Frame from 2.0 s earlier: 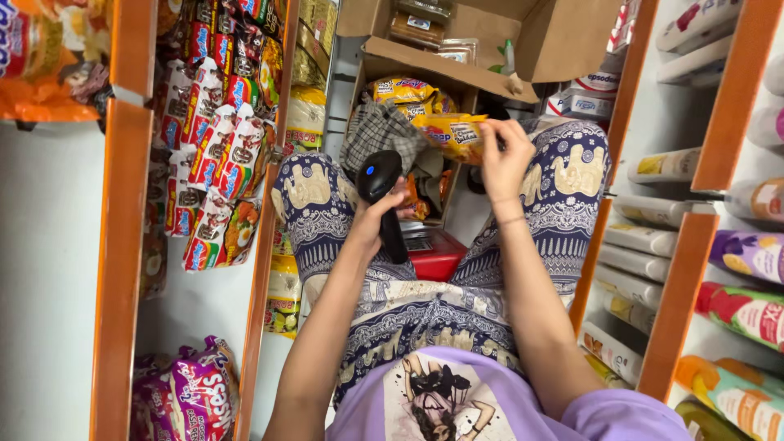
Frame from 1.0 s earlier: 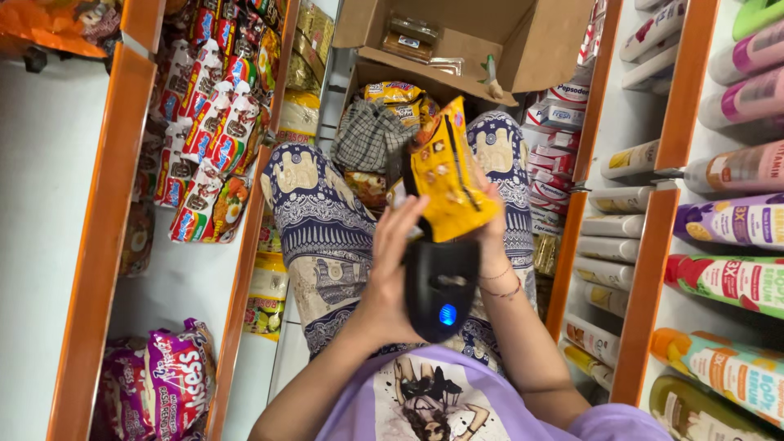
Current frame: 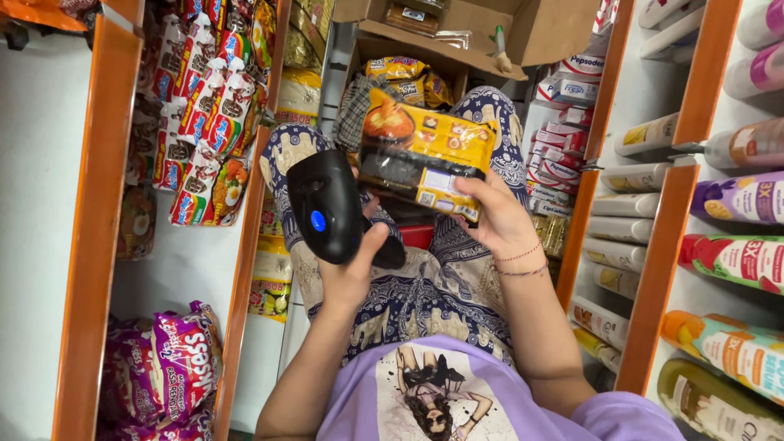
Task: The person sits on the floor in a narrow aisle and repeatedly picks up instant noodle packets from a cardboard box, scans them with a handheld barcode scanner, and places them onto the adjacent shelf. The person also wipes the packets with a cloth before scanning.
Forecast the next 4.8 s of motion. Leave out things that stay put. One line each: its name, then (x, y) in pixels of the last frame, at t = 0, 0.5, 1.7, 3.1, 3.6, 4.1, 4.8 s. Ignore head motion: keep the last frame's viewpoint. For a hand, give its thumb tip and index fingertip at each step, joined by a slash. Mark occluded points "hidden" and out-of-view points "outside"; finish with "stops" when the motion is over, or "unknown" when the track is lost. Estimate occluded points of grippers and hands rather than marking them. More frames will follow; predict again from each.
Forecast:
black handheld barcode scanner: (327, 208) (452, 276) (368, 276) (176, 193) (179, 185) (183, 166) (194, 197)
yellow Sedaap noodle packet: (425, 156) (445, 145) (304, 127) (118, 39) (99, 66) (87, 62) (34, 106)
left hand: (383, 230)/(347, 186) (453, 319)/(460, 262) (382, 313)/(349, 222) (225, 193)/(95, 142) (232, 184)/(109, 142) (234, 170)/(113, 119) (244, 194)/(141, 154)
right hand: (461, 181)/(453, 163) (466, 169)/(460, 147) (416, 165)/(340, 128) (146, 95)/outside (117, 110)/outside (110, 106)/outside (123, 131)/(86, 24)

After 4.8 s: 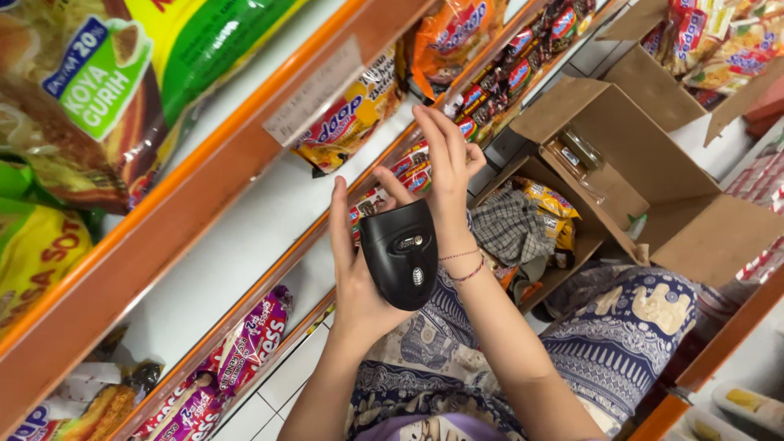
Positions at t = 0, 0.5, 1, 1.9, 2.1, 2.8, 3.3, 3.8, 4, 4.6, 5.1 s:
black handheld barcode scanner: (401, 255) (466, 258) (481, 254) (485, 261) (478, 257) (468, 277) (484, 307) (524, 411) (527, 416) (527, 417) (526, 401)
yellow Sedaap noodle packet: hidden hidden (545, 234) (561, 240) (564, 252) (547, 312) (562, 334) (621, 327) (623, 325) (619, 324) (575, 305)
left hand: (432, 272)/(393, 208) (483, 287)/(476, 261) (491, 280)/(486, 275) (495, 288)/(489, 270) (491, 287)/(490, 265) (480, 313)/(494, 271) (497, 354)/(491, 274) outside/(533, 413) outside/(536, 416) outside/(534, 416) outside/(540, 384)
right hand: (373, 173)/(418, 112) (487, 229)/(516, 204) (531, 251)/(537, 240) (575, 246)/(578, 248) (595, 263)/(595, 260) (557, 370)/(586, 324) (552, 353)/(568, 331) (609, 342)/(633, 326) (608, 338)/(626, 326) (604, 336)/(620, 324) (559, 329)/(582, 313)

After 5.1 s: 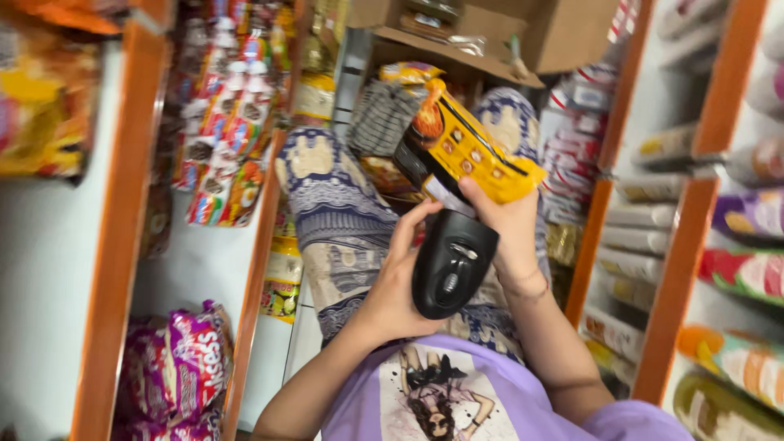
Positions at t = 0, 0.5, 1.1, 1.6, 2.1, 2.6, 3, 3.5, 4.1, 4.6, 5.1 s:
black handheld barcode scanner: (452, 263) (359, 296) (235, 304) (199, 246) (186, 231) (179, 239) (156, 242) (202, 240) (354, 153) (362, 158) (371, 152)
yellow Sedaap noodle packet: (466, 149) (287, 172) (141, 154) (66, 64) (68, 99) (54, 117) (17, 98) outside stops
orange Sedaap noodle packet: (400, 170) (400, 170) (400, 170) (400, 170) (400, 170) (400, 170) (400, 170) (400, 170) (400, 170) (403, 190) (423, 155)
left hand: (454, 307)/(456, 242) (384, 306)/(348, 240) (297, 272)/(207, 225) (259, 236)/(159, 194) (233, 221)/(176, 192) (230, 216)/(160, 190) (216, 214)/(96, 204) (259, 221)/(200, 210) (384, 165)/(364, 151) (381, 157)/(379, 163) (391, 159)/(388, 153)
right hand: (463, 181)/(479, 153) (368, 209)/(322, 174) (218, 218)/(179, 45) (153, 124)/outside (114, 139)/outside (108, 153)/(36, 11) (60, 149)/outside (100, 145)/(82, 27) (396, 117)/(408, 94) (400, 194)/(413, 180) (435, 152)/(440, 136)

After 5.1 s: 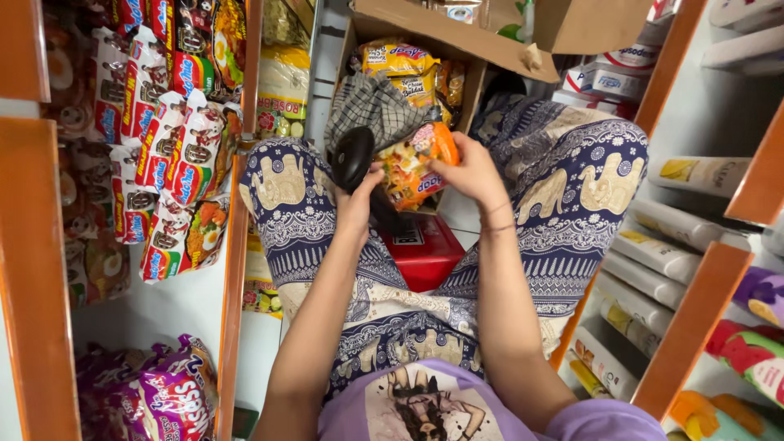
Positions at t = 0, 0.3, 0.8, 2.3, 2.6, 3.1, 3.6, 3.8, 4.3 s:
black handheld barcode scanner: (355, 163) (358, 183) (371, 330) (412, 369) (424, 374) (414, 378) (369, 384) (303, 385) (286, 331)
orange Sedaap noodle packet: (416, 165) (429, 161) (374, 259) (420, 211) (423, 204) (425, 212) (330, 250) (309, 232) (294, 93)
left hand: (379, 174)/(376, 162) (391, 206)/(380, 176) (384, 306)/(372, 285) (427, 399)/(416, 362) (426, 415)/(421, 361) (424, 402)/(419, 356) (411, 377)/(364, 327) (366, 401)/(272, 285) (358, 320)/(263, 229)
right hand: (431, 165)/(437, 142) (445, 175)/(443, 139) (471, 210)/(400, 167) (468, 222)/(461, 168) (469, 211)/(461, 165) (466, 229)/(463, 171) (412, 295)/(383, 203) (351, 269)/(384, 151) (312, 154)/(346, 31)

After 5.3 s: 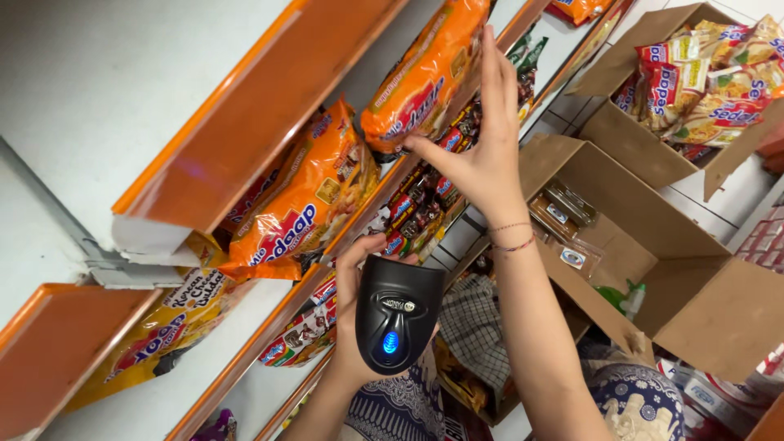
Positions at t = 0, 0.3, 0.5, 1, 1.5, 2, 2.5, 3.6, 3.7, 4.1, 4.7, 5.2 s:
black handheld barcode scanner: (397, 314) (390, 309) (392, 312) (383, 315) (364, 367) outside outside (444, 347) (443, 345) (445, 338) (490, 297) (479, 310)
orange Sedaap noodle packet: (426, 76) (415, 85) (411, 83) (417, 79) (421, 97) (421, 97) (421, 97) hidden hidden hidden hidden hidden
orange Sedaap noodle packet: (306, 202) (306, 202) (306, 202) (306, 202) (306, 202) (327, 205) (323, 209) hidden hidden hidden hidden hidden
yellow Sedaap noodle packet: hidden hidden hidden hidden hidden (494, 386) (494, 386) (493, 300) (493, 298) (530, 303) (629, 318) (654, 309)
olive green cloth: hidden hidden hidden hidden hidden hidden hidden hidden hidden hidden (491, 361) (481, 348)
left hand: (438, 323)/(418, 284) (434, 322)/(413, 277) (433, 322)/(414, 283) (426, 316)/(405, 279) (413, 335)/(392, 302) (380, 400)/(351, 349) (378, 407)/(338, 351) (447, 366)/(443, 356) (446, 363)/(443, 355) (447, 364)/(430, 337) (462, 320)/(491, 299) (481, 351)/(480, 348)
right hand: (406, 143)/(488, 42) (403, 146)/(471, 31) (398, 150)/(467, 35) (392, 143)/(477, 48) (380, 161)/(451, 74) (319, 246)/(368, 165) (325, 249)/(377, 179) (486, 308)/(488, 306) (485, 308)/(491, 307) (523, 314)/(543, 313) (620, 342)/(620, 325) (638, 335)/(640, 318)

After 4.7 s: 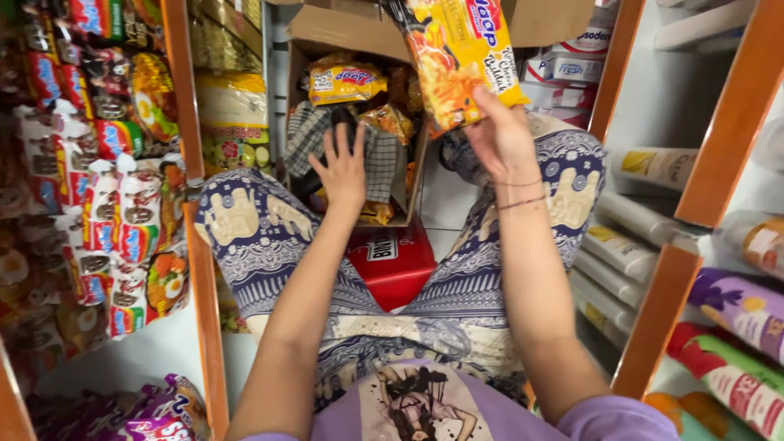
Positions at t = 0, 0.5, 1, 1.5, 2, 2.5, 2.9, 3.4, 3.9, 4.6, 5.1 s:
black handheld barcode scanner: (339, 130) (341, 159) stops
yellow Sedaap noodle packet: (463, 59) (476, 37) (487, 31) (397, 102) (406, 106) (431, 123) (429, 131) stops
olive green cloth: (399, 184) (394, 173) (406, 132) (347, 150) (371, 139) (397, 149) (402, 154) stops
small cardboard box of noodle packets: (358, 137) (358, 137) (358, 137) (358, 137) (358, 137) (358, 137) (357, 154) (359, 151) (360, 157) (367, 169) (364, 173)
left hand: (351, 164)/(362, 124) (399, 175)/(398, 172) (382, 141)/(378, 130) (328, 177)/(326, 162) (315, 160)/(313, 140) (312, 136)/(306, 122) (307, 134)/(290, 120) (306, 138)/(301, 132) (305, 143)/(300, 136) (316, 170)/(310, 167) (294, 170)/(291, 169)
right hand: (479, 91)/(477, 68) (493, 69)/(495, 44) (512, 76)/(522, 34) (408, 162)/(397, 110) (400, 136)/(408, 110) (415, 150)/(446, 123) (438, 113)/(465, 112) (448, 112)/(454, 106) (424, 151)/(428, 152) (419, 165)/(426, 158) (434, 176)/(436, 166)

